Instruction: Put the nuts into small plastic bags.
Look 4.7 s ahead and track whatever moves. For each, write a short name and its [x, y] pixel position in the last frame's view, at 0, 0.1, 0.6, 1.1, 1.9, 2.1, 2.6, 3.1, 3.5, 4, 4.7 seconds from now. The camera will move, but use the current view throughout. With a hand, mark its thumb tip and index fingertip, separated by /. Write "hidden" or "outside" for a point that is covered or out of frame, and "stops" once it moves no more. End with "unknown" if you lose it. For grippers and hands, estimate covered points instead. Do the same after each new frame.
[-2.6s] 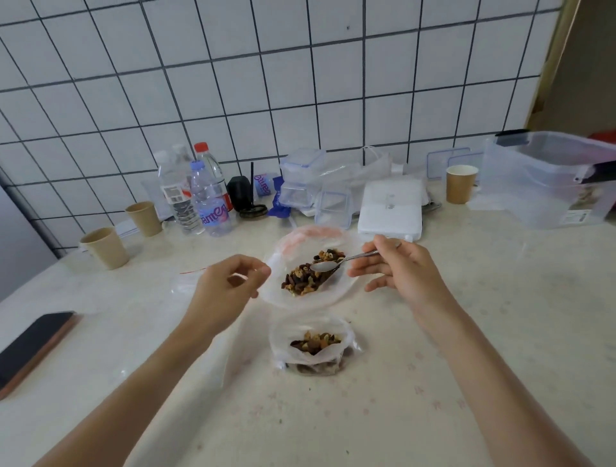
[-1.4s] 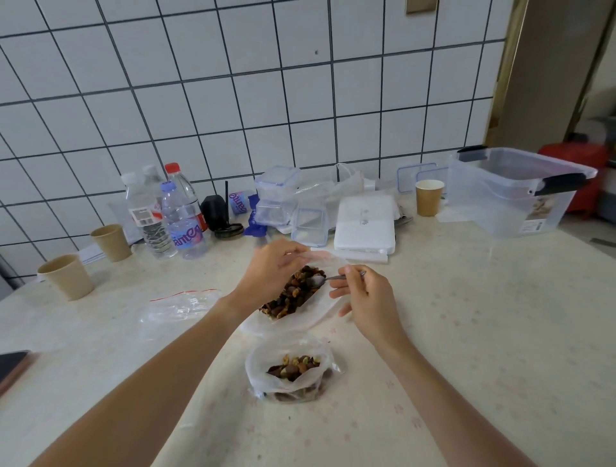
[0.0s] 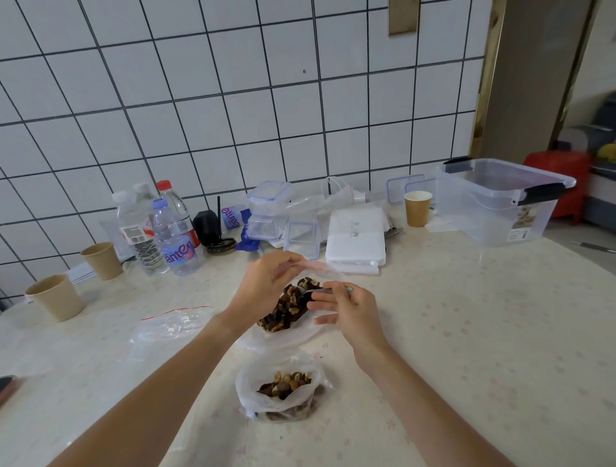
metal spoon: [321, 291] [320, 290] [314, 294] [290, 347] [308, 298] [307, 305] [307, 302] [311, 300] [299, 301] [311, 296] [305, 304]
left hand: [301, 266]/[309, 260] [297, 263]/[306, 259] [264, 270]/[264, 261] [256, 364]/[259, 373] [238, 307]/[215, 297] [262, 298]/[233, 282] [265, 281]/[267, 276] [273, 285]/[277, 275] [274, 285]/[278, 286] [259, 285]/[266, 281] [259, 286]/[266, 280]
right hand: [336, 284]/[323, 288] [338, 285]/[323, 289] [345, 268]/[326, 287] [305, 298]/[301, 329] [339, 271]/[322, 289] [326, 283]/[318, 299] [312, 288]/[306, 298] [328, 279]/[319, 296] [308, 292]/[304, 297] [325, 275]/[316, 290] [321, 291]/[309, 301]

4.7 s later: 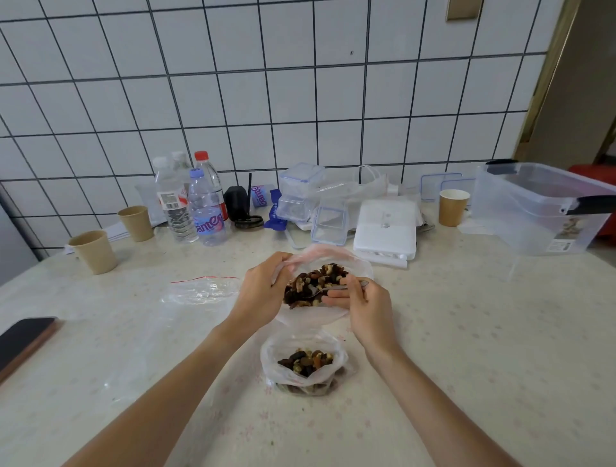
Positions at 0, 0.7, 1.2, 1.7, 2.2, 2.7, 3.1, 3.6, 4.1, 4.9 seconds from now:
metal spoon: [335, 287] [337, 281] [350, 322] [318, 444] [327, 306] [313, 312] [300, 351] stops
left hand: [290, 264]/[296, 259] [289, 261]/[285, 247] [279, 299]/[280, 308] [282, 321]/[284, 329] [284, 320]/[286, 338] [267, 307]/[281, 332] [274, 329]/[285, 350] [268, 345]/[268, 347] [276, 335]/[294, 340] [281, 328]/[288, 337]
right hand: [351, 276]/[337, 285] [362, 271]/[345, 279] [395, 282]/[373, 296] [356, 381]/[347, 369] [378, 273]/[361, 286] [372, 287]/[380, 287] [347, 339]/[347, 355] [351, 345]/[355, 345] [346, 336]/[326, 344] [344, 335]/[332, 342]

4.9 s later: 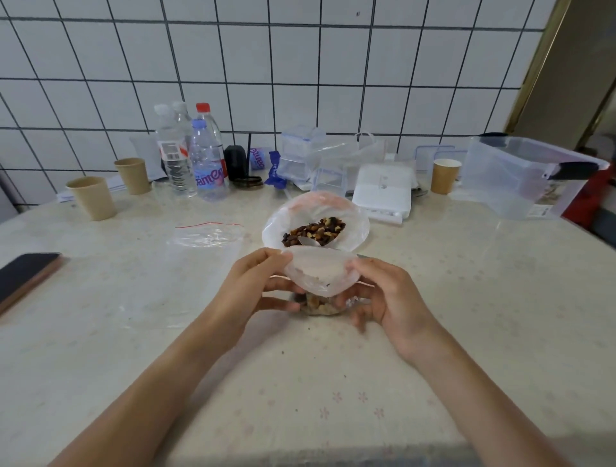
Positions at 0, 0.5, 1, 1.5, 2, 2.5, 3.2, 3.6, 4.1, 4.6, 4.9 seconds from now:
small zip bag with nuts: [320, 282] [316, 289] [321, 282] [316, 291] [316, 286] [320, 291] [332, 284] [341, 303] [328, 288] [333, 291] [337, 298]
left hand: [292, 255]/[298, 266] [282, 276]/[280, 273] [294, 250]/[310, 255] [269, 274]/[278, 269] [301, 284]/[295, 261] [278, 251]/[277, 252] [282, 228]/[281, 213] [321, 277]/[330, 253] [313, 235]/[289, 228] [311, 241]/[293, 231] [335, 251]/[318, 239]
right hand: [349, 263]/[337, 272] [355, 280]/[367, 281] [353, 268]/[331, 269] [340, 272]/[351, 283] [344, 275]/[335, 287] [360, 263]/[369, 266] [356, 240]/[358, 235] [334, 285]/[324, 266] [338, 233]/[354, 232] [352, 232]/[356, 227] [344, 254]/[344, 244]

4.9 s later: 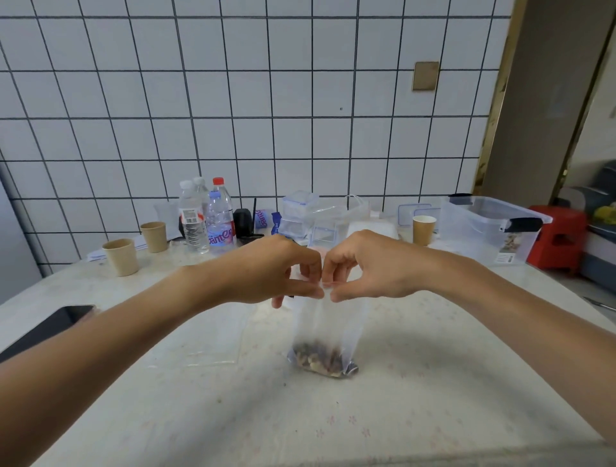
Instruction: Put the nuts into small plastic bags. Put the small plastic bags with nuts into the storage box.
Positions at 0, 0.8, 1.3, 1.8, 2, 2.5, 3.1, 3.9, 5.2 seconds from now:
small zip bag with nuts: [325, 329] [334, 335] [329, 304] [323, 318] [323, 318] [325, 314] [401, 246] [401, 271] [402, 271]
empty small zip bag: [204, 332] [204, 332] [204, 332] [204, 332] [204, 332] [204, 332] [204, 332] [204, 332] [251, 279]
left hand: [323, 294]/[311, 285] [319, 291]/[310, 282] [294, 260]/[281, 261] [288, 265]/[279, 252] [292, 297]/[286, 271] [306, 306]/[316, 318] [333, 342]/[337, 335] [332, 340]/[335, 337] [241, 269]/[240, 264]
right hand: [329, 295]/[329, 288] [339, 291]/[348, 284] [353, 263]/[345, 259] [348, 259]/[352, 254] [351, 277]/[360, 254] [330, 332]/[331, 317] [418, 253]/[406, 263] [415, 258]/[414, 254] [312, 327]/[313, 314]

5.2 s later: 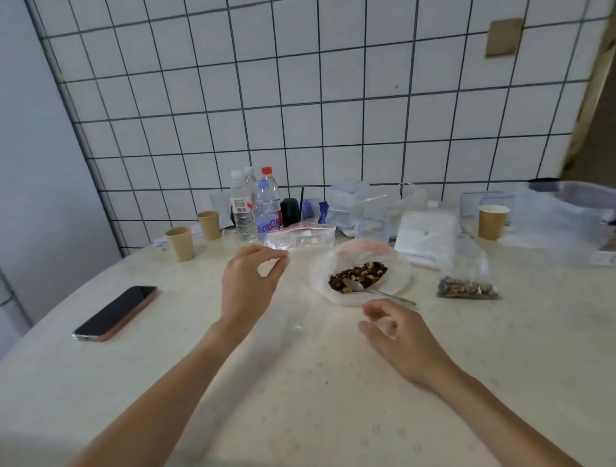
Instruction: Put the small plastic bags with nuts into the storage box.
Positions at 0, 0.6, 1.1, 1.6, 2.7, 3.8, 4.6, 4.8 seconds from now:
empty small zip bag: [294, 270] [369, 264] [359, 265] [364, 255] [368, 250] [378, 258] [366, 261] [366, 259]
left hand: [286, 258]/[285, 252] [337, 239]/[325, 240] [348, 268]/[344, 268] [328, 253]/[321, 247] [348, 259]/[354, 260] [350, 256]/[356, 252] [356, 273]/[342, 270] [340, 255]/[332, 259]
right hand: [360, 323]/[361, 309] [387, 280]/[377, 268] [358, 270]/[363, 265] [395, 256]/[404, 260] [388, 262]/[392, 270] [410, 255]/[408, 259] [381, 269]/[385, 273] [395, 266]/[398, 267]

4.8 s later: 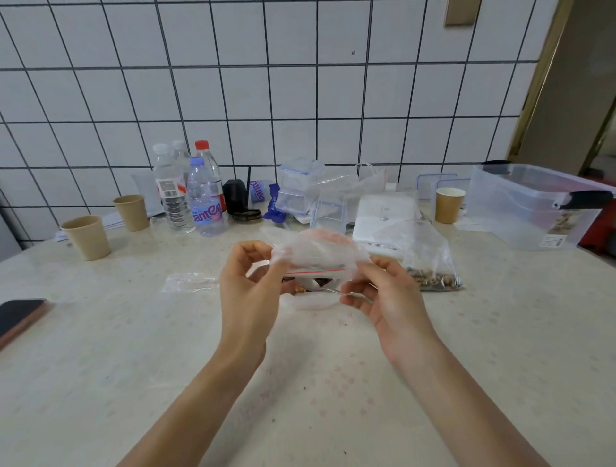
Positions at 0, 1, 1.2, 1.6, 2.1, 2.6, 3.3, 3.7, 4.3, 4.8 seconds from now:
metal spoon: hidden hidden hidden hidden hidden [327, 290] [331, 291] [338, 280] [342, 279] [329, 283]
large plastic bag of mixed nuts: [320, 265] [320, 265] [320, 265] [320, 265] [320, 265] [320, 265] [320, 265] [323, 265] [294, 272] [294, 270]
empty small zip bag: [319, 261] [328, 268] [325, 260] [326, 281] [336, 304] [322, 345] [324, 336] stops
left hand: [287, 254]/[277, 260] [291, 258]/[297, 264] [311, 268]/[313, 260] [301, 270]/[288, 272] [295, 304]/[329, 308] [325, 369]/[313, 327] [285, 260]/[266, 256] [296, 259]/[276, 253] [275, 250]/[280, 249] [281, 248]/[287, 244]
right hand: [354, 264]/[358, 265] [363, 260]/[350, 254] [348, 265]/[331, 249] [355, 279]/[359, 276] [371, 293]/[354, 299] [334, 360]/[332, 344] [355, 295]/[364, 293] [353, 281]/[359, 287] [359, 258]/[354, 270] [351, 271]/[336, 278]

